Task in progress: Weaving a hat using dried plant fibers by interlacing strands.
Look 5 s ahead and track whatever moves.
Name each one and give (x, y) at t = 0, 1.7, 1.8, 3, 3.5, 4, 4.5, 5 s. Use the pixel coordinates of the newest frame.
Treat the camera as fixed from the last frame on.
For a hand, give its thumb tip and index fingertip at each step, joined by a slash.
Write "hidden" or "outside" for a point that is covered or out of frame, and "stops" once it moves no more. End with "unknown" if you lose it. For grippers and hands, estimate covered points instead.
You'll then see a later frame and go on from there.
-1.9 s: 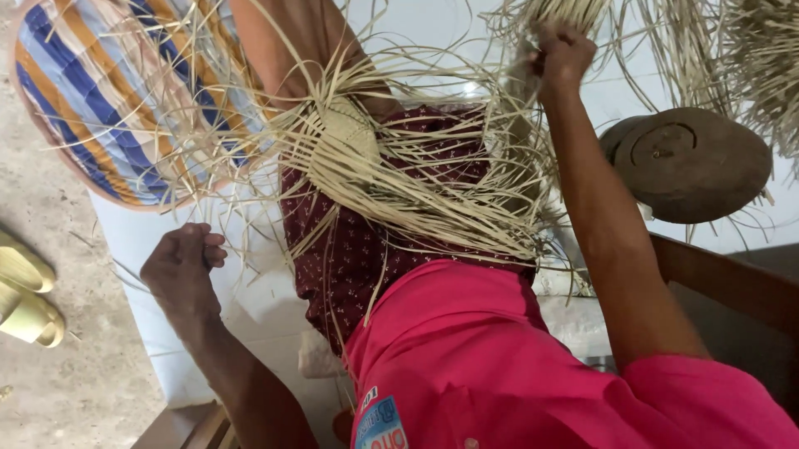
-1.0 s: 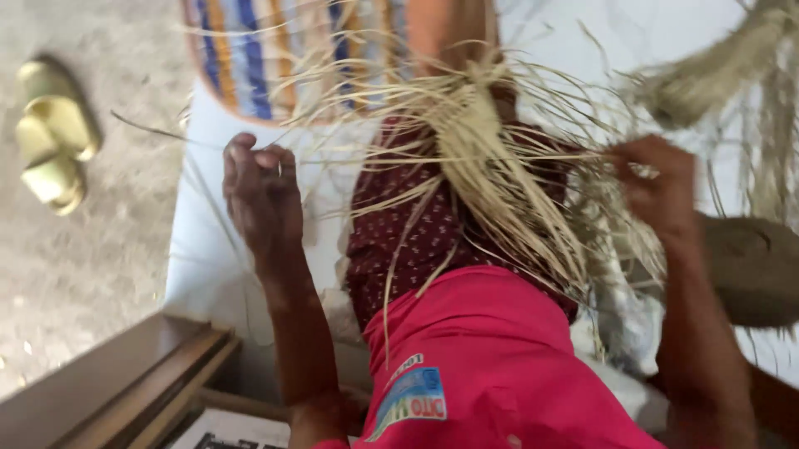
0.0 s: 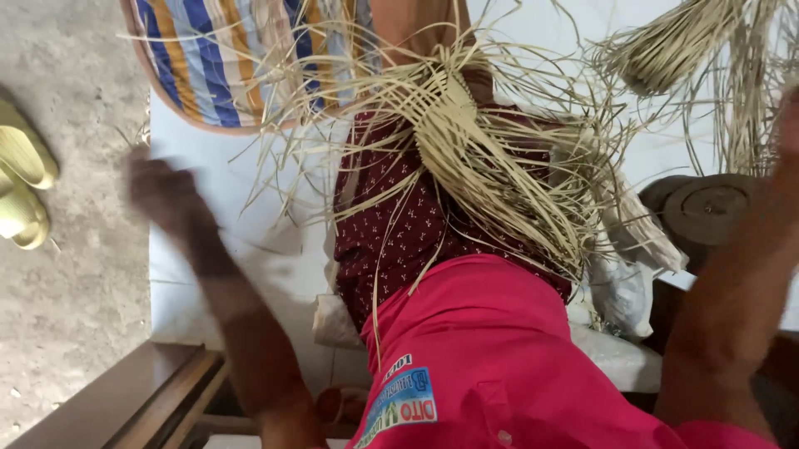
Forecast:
pale dried fiber strand: hidden (589, 57) (443, 142) (498, 65) (481, 84) hidden hidden hidden
left hand: (161, 173)/(148, 147) (390, 160)/(393, 155) (424, 154)/(428, 159) (466, 132)/(466, 100) (420, 105)/(426, 102) (214, 164)/(222, 155) (409, 145)/(406, 143) (409, 141)/(414, 153)
right hand: (776, 66)/(787, 55) (578, 62)/(626, 14) (462, 152)/(451, 130) (512, 75)/(523, 60) (597, 54)/(625, 31) unknown

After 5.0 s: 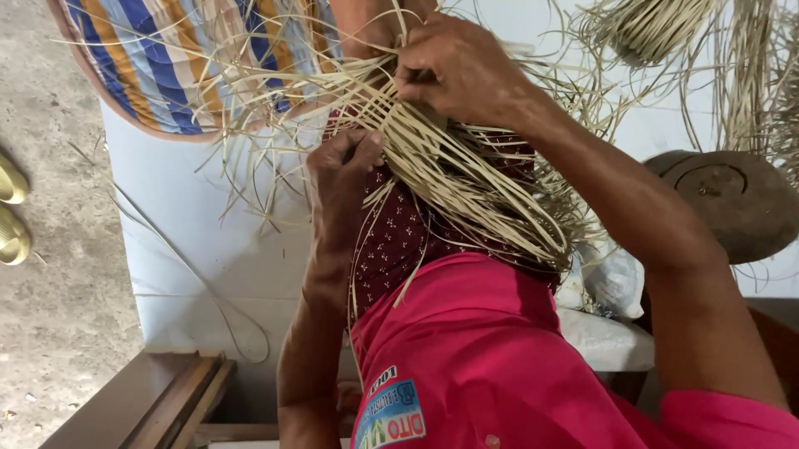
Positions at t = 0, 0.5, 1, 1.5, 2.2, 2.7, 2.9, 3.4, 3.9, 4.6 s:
partly woven straw hat: (407, 110) (409, 125) (412, 121) (415, 125) (412, 121) (411, 121) (411, 121) (408, 122) (403, 120) (403, 115)
left hand: (377, 140)/(384, 151) (389, 146)/(381, 169) (384, 142)/(384, 134) (382, 145)/(388, 143) (384, 140)/(361, 125) (377, 138)/(373, 128) (383, 141)/(381, 126) (388, 141)/(383, 127) (389, 145)/(386, 138) (395, 134)/(396, 144)
right hand: (409, 89)/(415, 92) (419, 129)/(397, 130) (394, 121)/(389, 132) (415, 157)/(396, 136) (411, 133)/(392, 134) (401, 145)/(397, 137) (403, 135)/(393, 143) (420, 140)/(401, 148) (397, 108)/(383, 108) (370, 95)/(365, 106)

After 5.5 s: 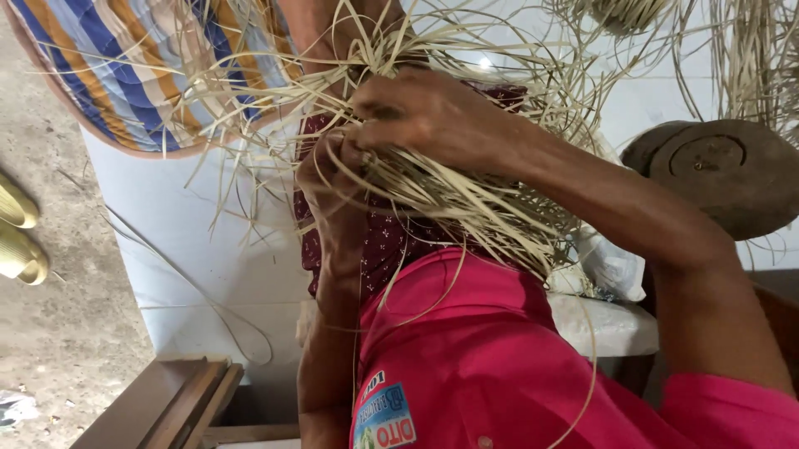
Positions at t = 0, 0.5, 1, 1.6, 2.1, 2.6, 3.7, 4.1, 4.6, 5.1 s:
partly woven straw hat: (377, 118) (378, 118) (379, 118) (377, 117) (379, 113) (374, 112) (377, 106) (372, 105) (372, 100) (379, 100)
left hand: (364, 144)/(370, 148) (359, 145)/(355, 138) (368, 139)/(365, 141) (356, 131)/(358, 148) (368, 125)/(367, 140) (371, 128)/(364, 124) (372, 120)/(370, 121) (371, 122)/(370, 135) (373, 114)/(366, 128) (373, 118)/(370, 117)
right hand: (377, 134)/(362, 137) (356, 110)/(364, 128) (366, 114)/(364, 115) (366, 113)/(367, 102) (353, 90)/(350, 95) (369, 113)/(367, 101) (369, 99)/(374, 100) (392, 117)/(375, 121) (364, 80)/(362, 92) (385, 108)/(386, 104)

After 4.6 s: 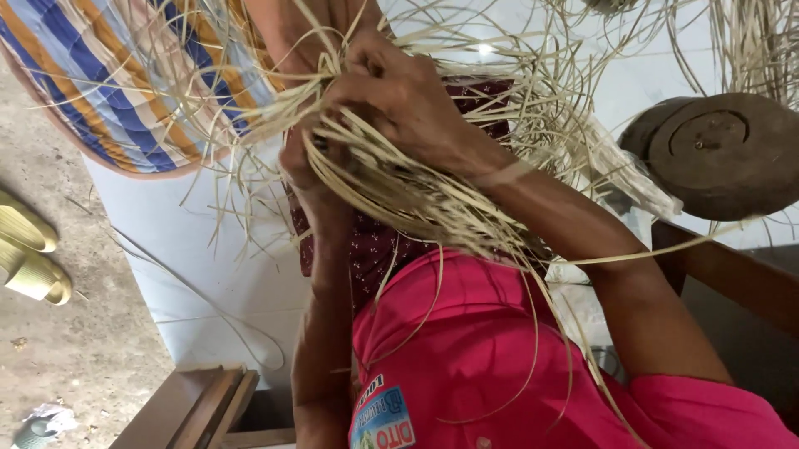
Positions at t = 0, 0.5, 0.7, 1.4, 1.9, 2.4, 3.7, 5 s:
partly woven straw hat: (352, 110) (360, 109) (363, 110) (372, 117) (374, 123) (370, 128) (385, 135) (392, 148)
left hand: (351, 126)/(346, 140) (351, 129)/(348, 129) (352, 133)/(354, 129) (353, 135)/(345, 123) (210, 76)/(239, 76) (148, 143)/(211, 160) (391, 151)/(349, 162) (354, 196)/(352, 195)
right hand: (338, 93)/(338, 106) (364, 118)/(365, 113) (367, 103)/(372, 107) (384, 174)/(341, 150) (464, 246)/(439, 223) (679, 214)/(664, 199) (400, 155)/(384, 147) (384, 199)/(413, 159)

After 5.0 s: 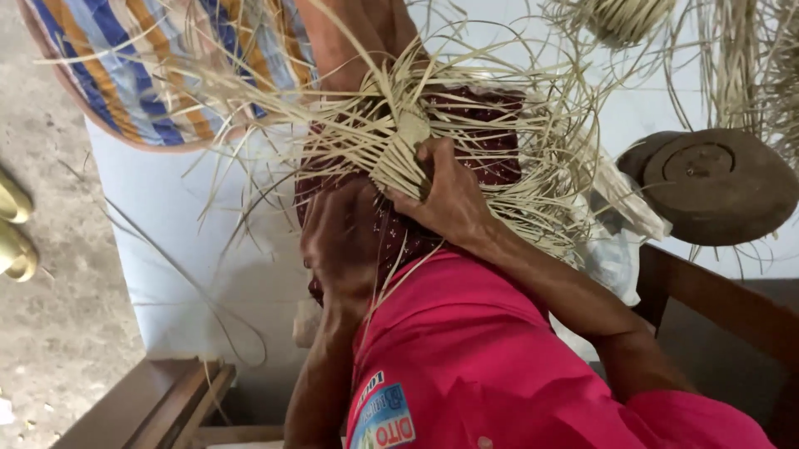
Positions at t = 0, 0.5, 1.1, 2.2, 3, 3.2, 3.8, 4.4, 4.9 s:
partly woven straw hat: (402, 143) (401, 144) (396, 147) (383, 148) stops
left hand: (369, 182)/(367, 181) (371, 171)/(360, 184) (362, 170)/(369, 183) (366, 177)/(375, 187) (357, 174)/(352, 164) (369, 174)/(363, 169) (364, 174)/(357, 168) (365, 165)/(363, 174) (366, 161)/(366, 168)
right hand: (391, 192)/(423, 155) (396, 186)/(427, 150) (457, 176)/(435, 186) (378, 161)/(364, 168) (393, 178)/(378, 177) (380, 166)/(367, 161) (362, 158)/(359, 162) (367, 156)/(363, 159) (383, 163)/(369, 157)

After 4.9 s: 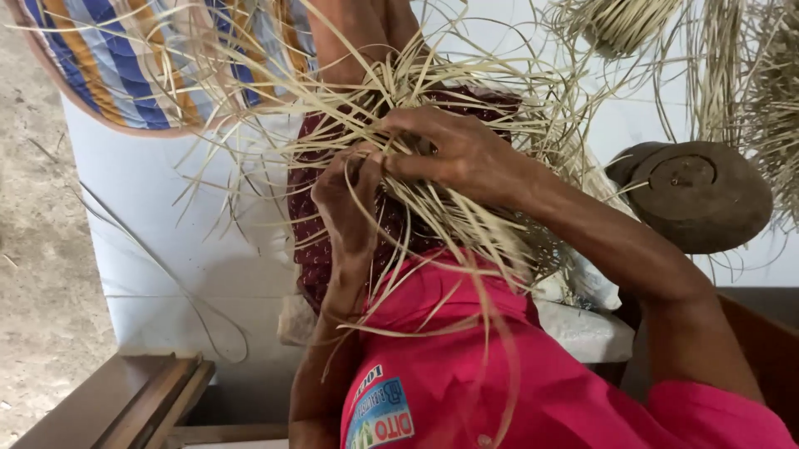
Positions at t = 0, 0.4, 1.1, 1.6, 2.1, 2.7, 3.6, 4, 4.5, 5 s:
left hand: (380, 153)/(378, 161) (383, 153)/(383, 153) (387, 147)/(390, 142) (392, 154)/(383, 148) (398, 141)/(400, 148) (392, 151)/(390, 143) (398, 140)/(399, 138) (401, 131)/(395, 137) (386, 126)/(380, 120) (155, 81)/(198, 118)
right hand: (399, 156)/(385, 150) (398, 149)/(381, 131) (400, 149)/(395, 143) (399, 136)/(378, 122) (392, 138)/(407, 141) (411, 151)/(409, 159) (382, 106)/(373, 106) (395, 101)/(388, 94) (422, 221)/(397, 222) (610, 282)/(602, 276)

